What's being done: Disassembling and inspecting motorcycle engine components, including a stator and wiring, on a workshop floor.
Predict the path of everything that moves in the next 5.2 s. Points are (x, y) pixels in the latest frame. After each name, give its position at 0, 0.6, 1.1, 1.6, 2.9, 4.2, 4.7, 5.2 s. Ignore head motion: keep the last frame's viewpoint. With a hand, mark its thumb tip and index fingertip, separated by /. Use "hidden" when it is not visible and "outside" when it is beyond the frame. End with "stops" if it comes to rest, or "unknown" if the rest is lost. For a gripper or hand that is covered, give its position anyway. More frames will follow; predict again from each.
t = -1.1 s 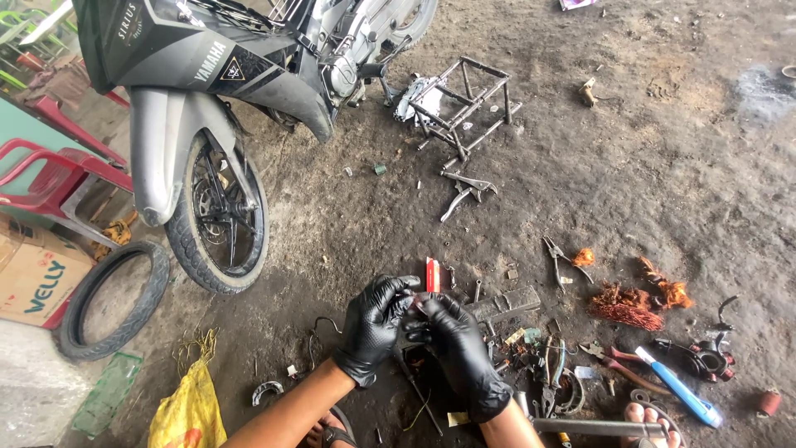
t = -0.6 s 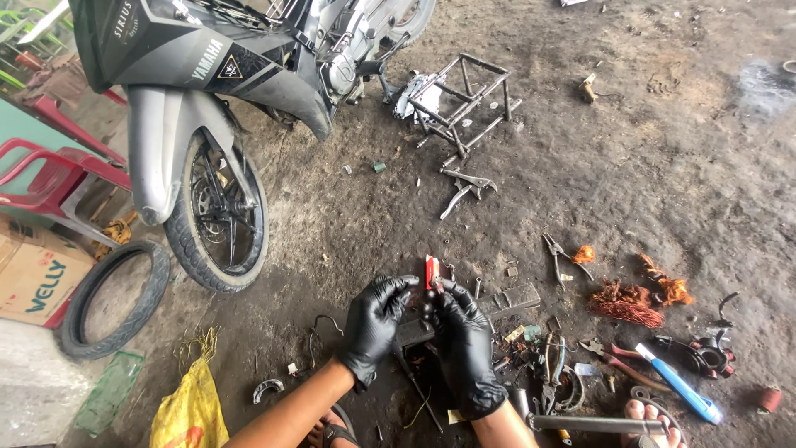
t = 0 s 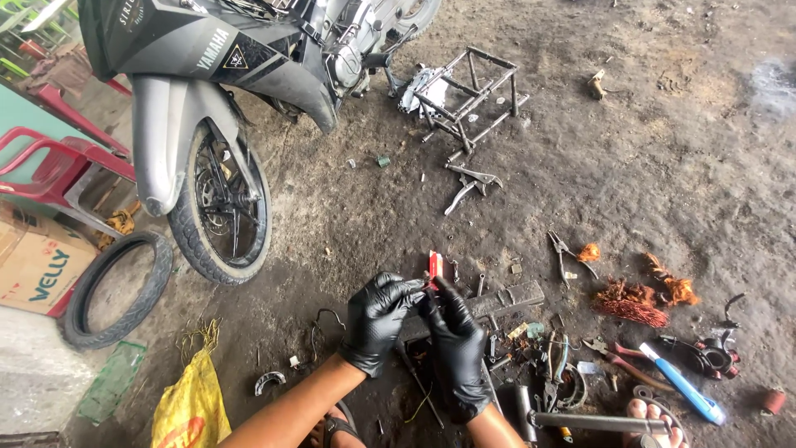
small copper wire piece: (429, 287) (424, 300) (428, 293) (417, 297) (414, 297) hidden (430, 325) (434, 323)
left hand: (415, 295)/(418, 280) (404, 286)/(404, 279) (419, 297)/(420, 293) (404, 284)/(410, 289) (399, 278)/(403, 286) (444, 309)/(441, 307) (433, 302)/(440, 308) (412, 306)/(417, 304)
right hand: (428, 305)/(438, 279) (443, 303)/(427, 294) (441, 300)/(434, 284) (429, 311)/(423, 290) (426, 316)/(416, 292) (479, 327)/(476, 328) (468, 343)/(477, 346) (465, 351)/(476, 348)

